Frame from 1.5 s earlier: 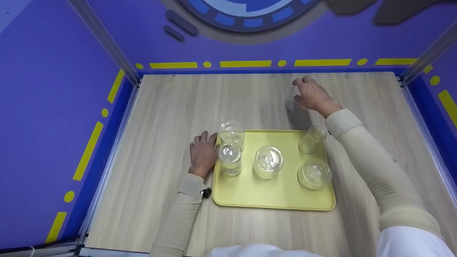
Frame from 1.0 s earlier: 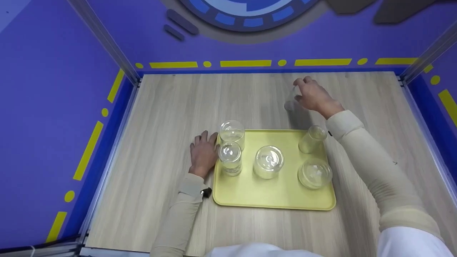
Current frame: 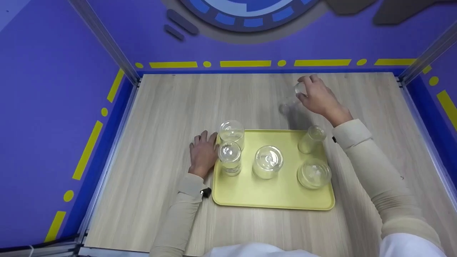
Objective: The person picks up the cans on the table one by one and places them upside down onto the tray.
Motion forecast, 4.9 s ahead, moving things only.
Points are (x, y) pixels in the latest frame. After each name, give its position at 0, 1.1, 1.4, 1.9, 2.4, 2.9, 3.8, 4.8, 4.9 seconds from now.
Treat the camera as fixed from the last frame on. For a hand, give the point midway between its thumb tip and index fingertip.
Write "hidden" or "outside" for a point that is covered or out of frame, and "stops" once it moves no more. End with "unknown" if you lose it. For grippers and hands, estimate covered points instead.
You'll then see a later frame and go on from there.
tall clear plastic can: (293, 98) (294, 100) (294, 103) (293, 105) (292, 108) (290, 108) stops
right hand: (301, 91) (304, 97) (305, 100) (305, 104) (307, 106) (307, 107) (305, 109) (309, 111) (309, 111)

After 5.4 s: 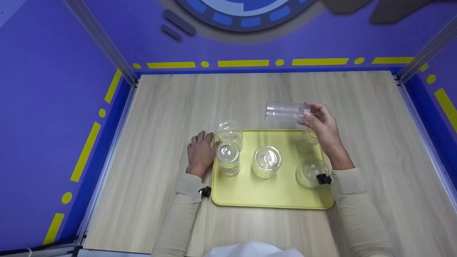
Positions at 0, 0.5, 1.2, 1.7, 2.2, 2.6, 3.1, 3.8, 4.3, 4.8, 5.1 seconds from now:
left hand: (218, 140) (215, 134) (215, 118) (223, 110) (232, 109) (241, 107) (256, 108) (267, 111) (268, 112) stops

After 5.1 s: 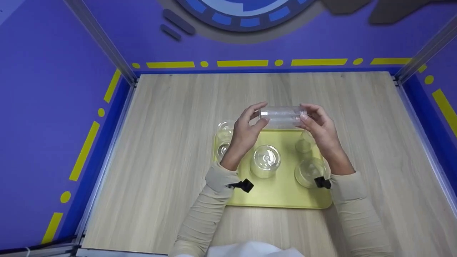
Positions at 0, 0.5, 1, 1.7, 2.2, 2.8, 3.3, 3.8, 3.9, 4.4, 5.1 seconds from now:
tall clear plastic can: (283, 117) (282, 117) (282, 118) (281, 117) (277, 117) (271, 116) (269, 115) (267, 115) (267, 115) (265, 114) (264, 117)
right hand: (304, 114) (304, 114) (304, 114) (306, 114) (309, 115) (318, 116) (328, 115) (330, 122) (329, 124) (329, 131) (323, 140)

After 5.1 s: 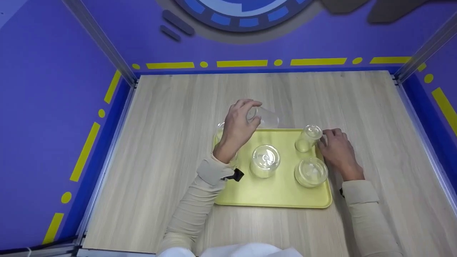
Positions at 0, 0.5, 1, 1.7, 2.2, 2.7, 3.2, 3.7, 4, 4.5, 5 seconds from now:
tall clear plastic can: (263, 117) (262, 119) (263, 123) (263, 125) (263, 127) (263, 129) (264, 130) (265, 131) (265, 132) stops
left hand: (262, 114) (263, 115) (267, 117) (270, 119) (272, 121) (274, 122) (274, 124) (275, 126) (276, 127) (280, 128) (281, 127)

